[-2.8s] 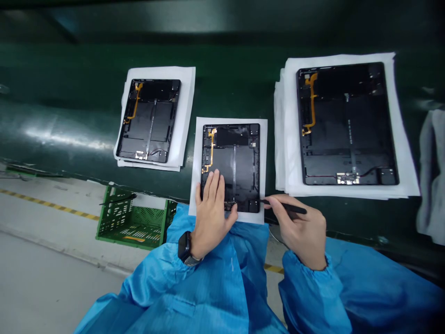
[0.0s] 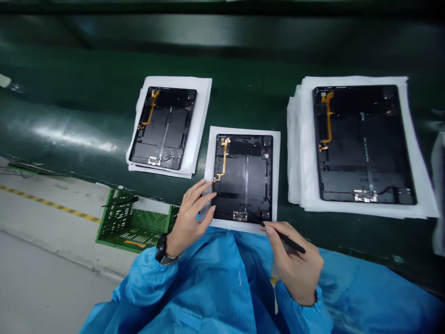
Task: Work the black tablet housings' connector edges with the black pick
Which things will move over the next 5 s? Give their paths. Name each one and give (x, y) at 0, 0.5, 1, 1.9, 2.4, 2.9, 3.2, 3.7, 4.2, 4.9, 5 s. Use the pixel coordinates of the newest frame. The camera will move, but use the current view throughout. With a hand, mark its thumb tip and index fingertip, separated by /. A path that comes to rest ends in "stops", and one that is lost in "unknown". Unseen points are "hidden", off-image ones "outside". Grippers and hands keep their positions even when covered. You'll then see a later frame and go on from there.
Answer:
black pick tool: (284, 238) (261, 236) (224, 212) (224, 214) (223, 212) (219, 210) (216, 210) (217, 210) (219, 209) stops
left hand: (212, 207)/(219, 197) (206, 210)/(213, 209) (207, 214)/(212, 211) (213, 210)/(216, 214) (210, 211)/(213, 215) (206, 210)/(210, 211) (207, 212)/(208, 213) (208, 212)/(208, 215) (205, 208)/(208, 208) stops
right hand: (266, 230)/(263, 226) (247, 223)/(237, 234) (222, 214)/(218, 212) (219, 213)/(215, 216) (217, 211)/(217, 218) (216, 211)/(215, 216) (217, 210)/(216, 214) (217, 210)/(219, 212) stops

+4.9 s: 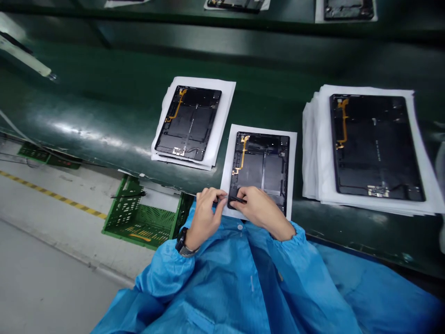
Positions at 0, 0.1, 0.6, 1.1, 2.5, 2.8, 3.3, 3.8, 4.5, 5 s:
black pick tool: (238, 199) (239, 199) (239, 198) (240, 197) (246, 206) (245, 206) (244, 206) (245, 205) (244, 204) (275, 209)
left hand: (225, 199)/(227, 198) (225, 199)/(227, 198) (224, 199)/(228, 197) (224, 201)/(228, 197) (232, 211)/(231, 186) stops
right hand: (233, 203)/(239, 205) (233, 203)/(239, 205) (232, 201)/(240, 205) (232, 202)/(243, 205) (235, 203)/(238, 204) (235, 203)/(239, 206) (236, 203)/(239, 206) (235, 202)/(239, 205) (235, 202)/(239, 205) (271, 193)/(260, 204)

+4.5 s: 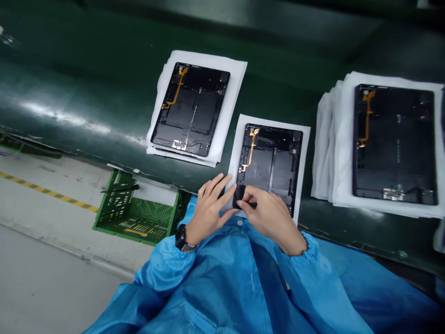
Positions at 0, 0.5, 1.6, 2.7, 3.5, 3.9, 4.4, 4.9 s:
black pick tool: (251, 204) (288, 212) (269, 208) (292, 210) (292, 216) (292, 219) (265, 234) (265, 234)
right hand: (241, 201)/(245, 205) (286, 196)/(271, 206) (256, 204)/(251, 204) (276, 204)/(273, 206) (275, 210)/(271, 210) (276, 213)/(273, 213) (257, 230)/(255, 222) (257, 234)/(256, 225)

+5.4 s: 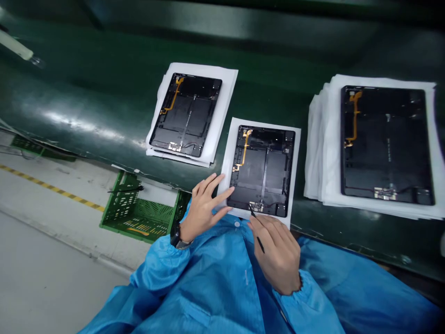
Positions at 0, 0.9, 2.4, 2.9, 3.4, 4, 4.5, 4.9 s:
black pick tool: (257, 230) (255, 227) (280, 240) (337, 229) (412, 216) (338, 223) (224, 156) (217, 151)
black tablet housing on white sheet: (261, 171) (261, 171) (265, 192) (371, 145) (376, 147) (382, 148) stops
black tablet housing on white sheet: (186, 114) (186, 114) (186, 114) (186, 114) (186, 114) (186, 114) (186, 114) (178, 110)
left hand: (230, 207)/(233, 190) (229, 207)/(233, 190) (274, 134)/(254, 133) (428, 60)/(398, 61) (376, 83)/(367, 77) (219, 46)/(215, 44) (194, 79)/(193, 70) (193, 71)/(192, 63)
right hand: (251, 226)/(248, 221) (254, 232)/(248, 224) (270, 223)/(264, 238) unknown

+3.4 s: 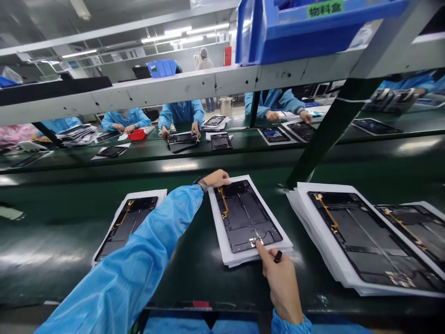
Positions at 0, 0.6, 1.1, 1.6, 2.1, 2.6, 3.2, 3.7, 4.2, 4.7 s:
black pick tool: (277, 257) (237, 285) (158, 250) (155, 247) (152, 246) (226, 301) (234, 308) (219, 293) (220, 298) (223, 289)
black tablet housing on white sheet: (127, 225) (127, 225) (127, 225) (125, 226) (126, 227) (189, 257) (191, 248) stops
left hand: (232, 183)/(231, 180) (155, 184)/(154, 183) (146, 199)/(146, 194) (145, 195)/(146, 191) (143, 193)/(143, 189) (191, 214)/(189, 212) (195, 299)/(199, 277) (188, 294)/(196, 281) (190, 290)/(196, 284) (187, 300)/(197, 286)
right hand: (258, 241)/(271, 264) (216, 270)/(222, 291) (142, 248)/(151, 254) (142, 250)/(147, 252) (134, 246)/(142, 250) (204, 295)/(217, 298) (237, 281)/(231, 301) (210, 285)/(210, 293) (213, 288)/(213, 285) (212, 287)/(214, 283)

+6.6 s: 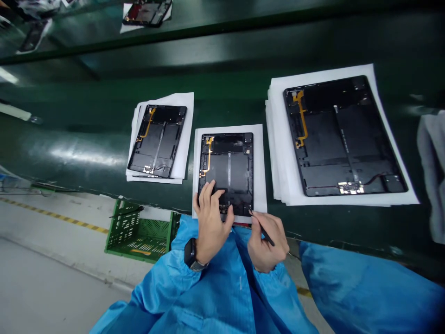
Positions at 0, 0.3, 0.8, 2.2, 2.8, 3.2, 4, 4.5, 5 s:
black pick tool: (263, 230) (261, 234) (263, 233) (255, 232) (266, 227) (263, 225) (267, 217) (273, 214) (271, 220)
right hand: (253, 221)/(251, 214) (252, 222)/(252, 217) (255, 223)/(254, 219) (244, 222)/(238, 219) (255, 218)/(248, 215) (251, 218)/(245, 216) (255, 213)/(249, 212) (261, 210)/(257, 209) (257, 214)/(252, 214)

